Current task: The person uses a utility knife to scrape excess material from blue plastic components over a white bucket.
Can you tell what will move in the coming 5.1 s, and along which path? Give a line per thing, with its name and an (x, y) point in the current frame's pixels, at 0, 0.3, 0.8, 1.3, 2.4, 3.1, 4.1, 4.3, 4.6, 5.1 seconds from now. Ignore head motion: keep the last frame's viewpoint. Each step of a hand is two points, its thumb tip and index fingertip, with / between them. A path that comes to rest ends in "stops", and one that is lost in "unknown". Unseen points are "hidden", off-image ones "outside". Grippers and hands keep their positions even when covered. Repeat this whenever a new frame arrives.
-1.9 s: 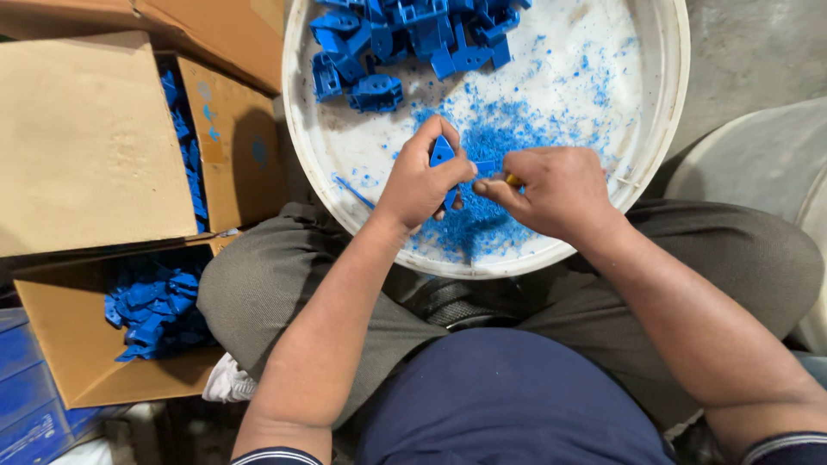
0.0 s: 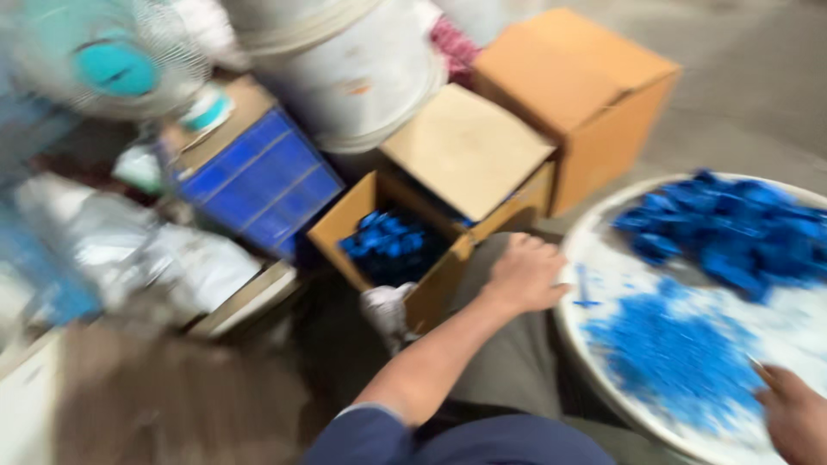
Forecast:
yellow utility knife: hidden (671, 368) (621, 322) (646, 346) (638, 345) (620, 330) (668, 361) (760, 345) (754, 305) (737, 288)
left hand: (570, 291)/(561, 267) (629, 387)/(639, 341) (625, 350)/(632, 354) (652, 377)/(657, 380) (644, 375)/(649, 376) (627, 362)/(633, 362) (649, 409)/(651, 412) (660, 386)/(661, 367) (689, 344)/(678, 329) (686, 364)/(673, 345)

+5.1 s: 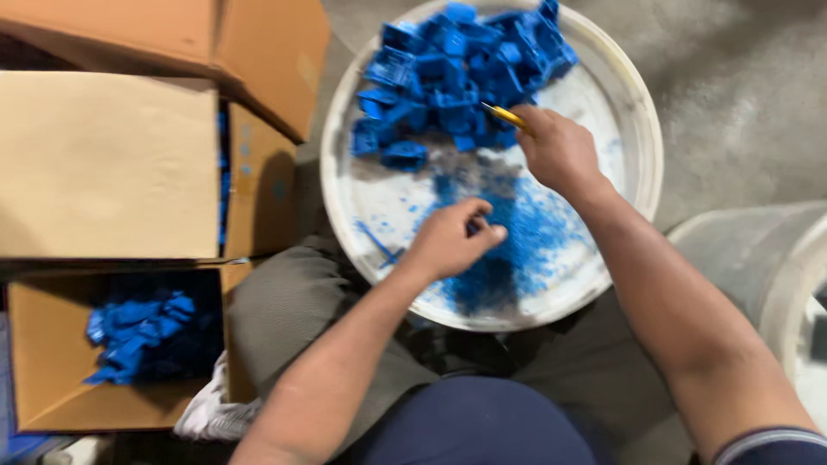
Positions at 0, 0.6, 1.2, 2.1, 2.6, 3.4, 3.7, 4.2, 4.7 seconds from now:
yellow utility knife: (510, 118) (548, 122) (509, 235) (519, 215) (508, 228) (504, 240) (502, 249) (502, 253) (516, 233)
blue plastic component: (486, 137) (516, 166) (483, 224) (482, 229) (481, 237) (473, 247) (466, 244) (470, 236) (501, 234)
left hand: (501, 236)/(487, 214) (517, 238)/(504, 215) (502, 194)/(502, 190) (470, 185)/(478, 187) (476, 191)/(476, 185) (473, 199)/(475, 189) (471, 198)/(473, 189) (468, 194)/(470, 192) (467, 201)/(485, 216)
right hand: (520, 135)/(515, 114) (552, 139)/(556, 130) (506, 245)/(506, 225) (524, 220)/(511, 208) (473, 279)/(501, 230) (468, 276)/(511, 250) (467, 271)/(512, 258) (473, 260)/(511, 258) (482, 260)/(512, 239)

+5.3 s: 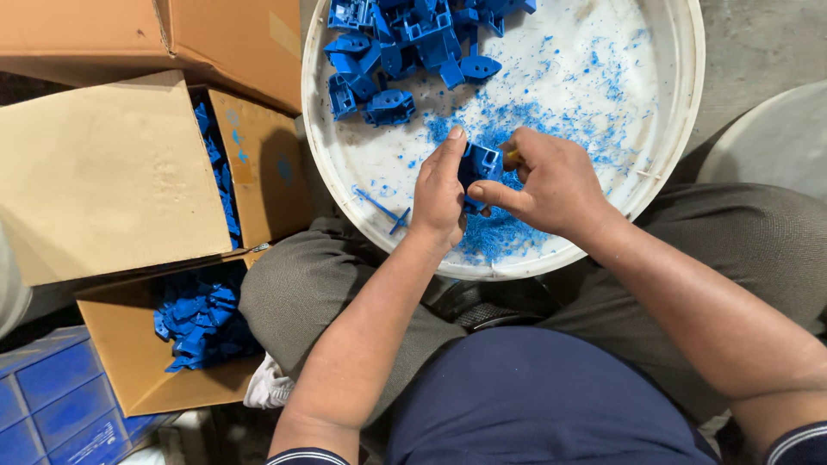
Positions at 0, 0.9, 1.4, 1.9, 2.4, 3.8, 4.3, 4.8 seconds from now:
left hand: (453, 131)/(475, 146) (458, 132)/(473, 155) (447, 130)/(465, 160) (462, 133)/(470, 164) (457, 130)/(465, 162) (468, 149)/(469, 149) (479, 141)/(474, 151) (466, 130)/(470, 153)
right hand: (473, 194)/(512, 164) (471, 197)/(514, 174) (479, 192)/(518, 182) (477, 189)/(519, 171) (476, 188)/(509, 180) (478, 186)/(511, 164) (489, 167)/(505, 159) (473, 219)/(504, 165)

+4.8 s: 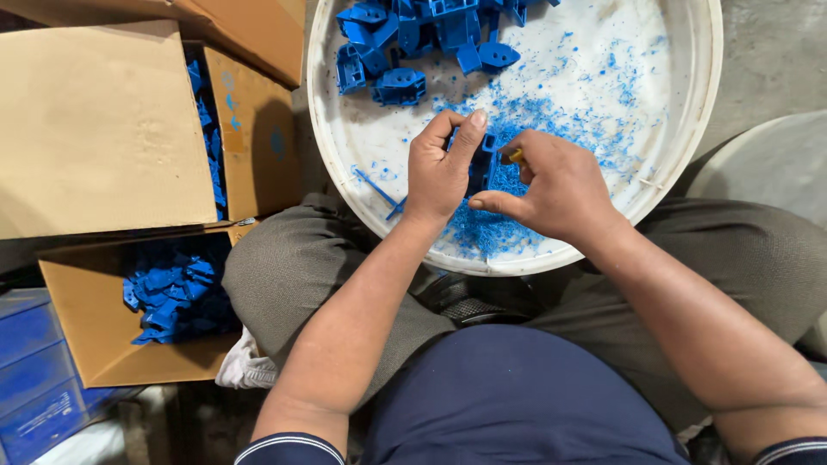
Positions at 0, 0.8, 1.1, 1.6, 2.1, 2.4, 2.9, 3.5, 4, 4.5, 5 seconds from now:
yellow utility knife: (516, 156) (507, 161) (508, 163) (506, 164) (507, 163) (506, 166) (506, 177) (517, 163) (515, 171) (503, 165) (463, 157)
blue plastic component: (479, 159) (477, 162) (478, 162) (475, 158) (475, 157) (475, 156) (472, 154) (475, 149) (477, 150) (465, 137) (411, 151)
left hand: (478, 118)/(478, 142) (481, 120)/(479, 143) (482, 119)/(479, 143) (478, 114)/(474, 142) (477, 112)/(474, 141) (478, 112)/(474, 141) (471, 108)/(470, 140) (445, 113)/(455, 124) (443, 122)/(453, 122) (428, 116)/(444, 115) (412, 149)/(398, 146)
right hand: (476, 210)/(511, 158) (468, 209)/(509, 157) (468, 208)/(512, 163) (468, 203)/(508, 167) (466, 202)/(506, 163) (465, 203)/(508, 166) (461, 205)/(512, 181) (474, 187)/(518, 180) (477, 181)/(514, 182) (468, 177)/(503, 176) (442, 173)/(455, 162)

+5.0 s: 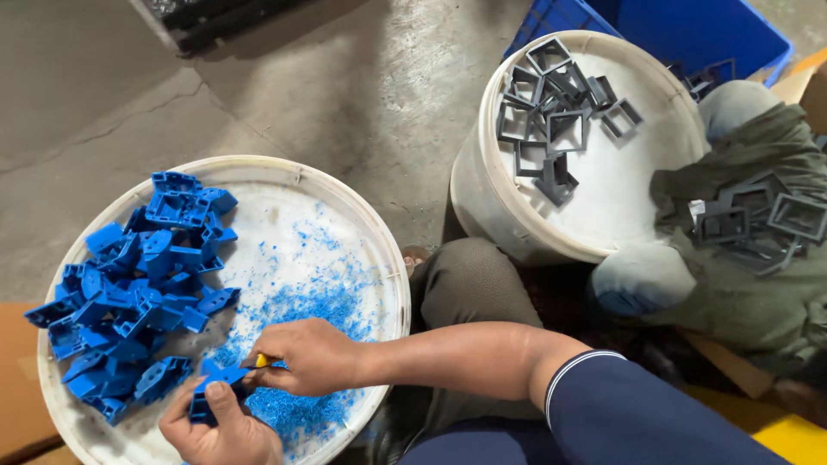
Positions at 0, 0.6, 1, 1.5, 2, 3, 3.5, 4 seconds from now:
yellow utility knife: (261, 360) (245, 365) (244, 383) (288, 324) (295, 335) (287, 340) stops
blue plastic component: (217, 390) (190, 406) (193, 407) (267, 368) (255, 367) (250, 361) stops
left hand: (213, 390)/(203, 395) (185, 386)/(176, 393) (203, 416)/(162, 399) (239, 347)/(252, 352) (227, 340)/(240, 344) (214, 341)/(236, 349) stops
right hand: (251, 389)/(258, 369) (239, 392)/(245, 380) (254, 403)/(237, 393) (273, 330)/(284, 322) (280, 346)/(292, 339) (277, 375)/(289, 345) (276, 375)/(289, 347) (281, 384)/(292, 345)

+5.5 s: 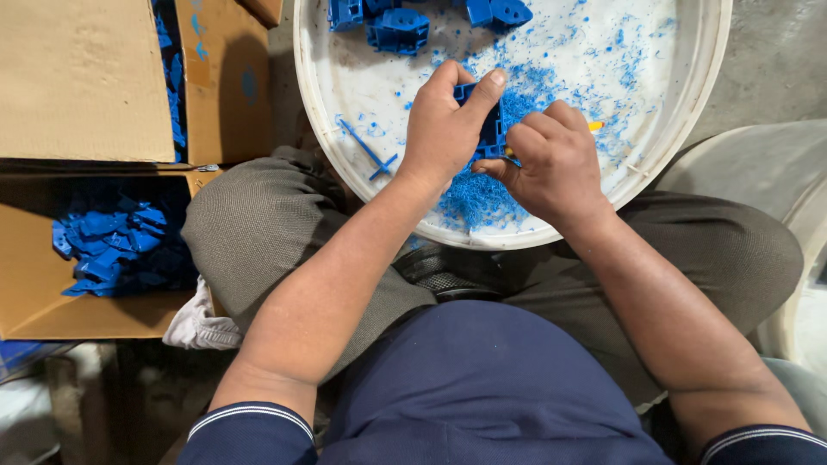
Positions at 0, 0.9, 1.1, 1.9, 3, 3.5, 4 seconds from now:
yellow utility knife: (536, 143) (532, 143) (533, 148) (545, 133) (520, 142) (514, 147) (507, 161)
blue plastic component: (483, 123) (482, 124) (483, 129) (495, 116) (486, 149) stops
left hand: (501, 74)/(478, 104) (494, 74)/(483, 101) (502, 80)/(484, 108) (502, 77)/(494, 67) (498, 93)/(490, 95) (502, 90)/(486, 95) (498, 87)/(481, 96)
right hand: (469, 174)/(524, 161) (503, 153)/(501, 130) (501, 152)/(497, 142) (512, 144)/(522, 140) (473, 195)/(516, 149) (470, 191)/(512, 146) (468, 183)/(513, 170)

